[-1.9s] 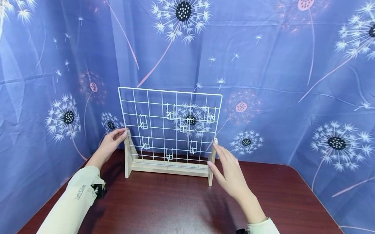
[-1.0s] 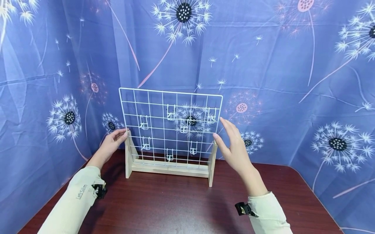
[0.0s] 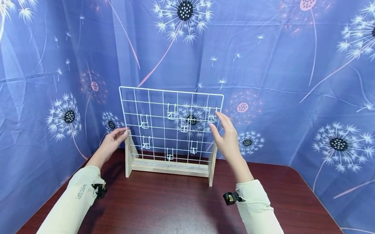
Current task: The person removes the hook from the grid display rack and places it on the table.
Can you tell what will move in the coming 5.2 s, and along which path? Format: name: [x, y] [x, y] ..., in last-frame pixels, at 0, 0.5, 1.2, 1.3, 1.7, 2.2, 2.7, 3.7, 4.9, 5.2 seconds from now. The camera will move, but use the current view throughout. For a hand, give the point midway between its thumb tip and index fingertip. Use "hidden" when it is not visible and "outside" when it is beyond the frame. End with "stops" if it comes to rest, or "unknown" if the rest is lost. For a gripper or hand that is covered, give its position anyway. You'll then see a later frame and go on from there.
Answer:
white metal hook: [212, 116] [212, 116] [213, 115] [212, 115] [213, 114] [213, 112] [216, 114] [219, 125] [219, 145] [217, 150]
right hand: [215, 118] [215, 118] [215, 117] [215, 117] [215, 116] [216, 114] [218, 118] [221, 130] [222, 153] [220, 160]

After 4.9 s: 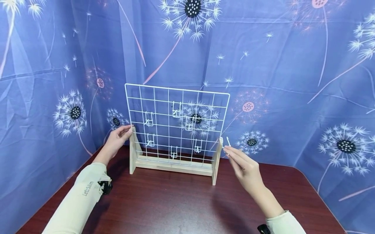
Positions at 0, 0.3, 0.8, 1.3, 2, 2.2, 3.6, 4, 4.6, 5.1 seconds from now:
white metal hook: [225, 144] [222, 149] [219, 159] [219, 167] [215, 180] [215, 182] [216, 192] [216, 193] stops
right hand: [228, 153] [225, 160] [223, 169] [222, 180] [219, 193] [219, 194] [220, 205] [221, 206] [218, 209] [215, 202]

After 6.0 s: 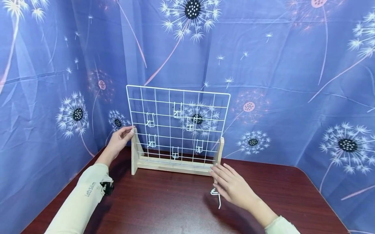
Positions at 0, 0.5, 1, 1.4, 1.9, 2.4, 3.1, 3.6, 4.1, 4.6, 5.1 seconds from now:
right hand: [213, 177] [214, 162] [211, 154] [206, 150] [203, 149] [203, 149] [202, 149] [201, 148] [202, 145] stops

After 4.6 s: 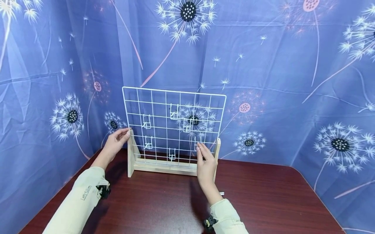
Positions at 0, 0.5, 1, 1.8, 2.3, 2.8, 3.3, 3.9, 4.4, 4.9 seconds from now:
white metal hook: [198, 144] [200, 143] [201, 144] [201, 147] [199, 149] [197, 152] [196, 157] [196, 163] [195, 168] [194, 172]
right hand: [200, 145] [202, 146] [204, 147] [204, 151] [203, 155] [201, 159] [199, 163] [200, 170] [199, 176] [199, 181]

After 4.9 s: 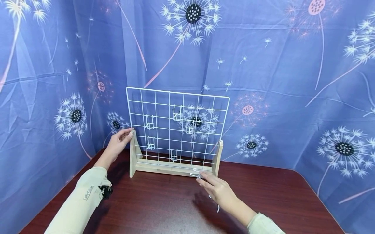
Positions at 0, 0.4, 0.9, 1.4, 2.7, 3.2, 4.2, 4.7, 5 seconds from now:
white metal hook: [197, 174] [196, 178] [195, 182] [194, 185] [192, 191] stops
right hand: [201, 183] [200, 186] [199, 190] [198, 192] [196, 200] [197, 202] [194, 204] stops

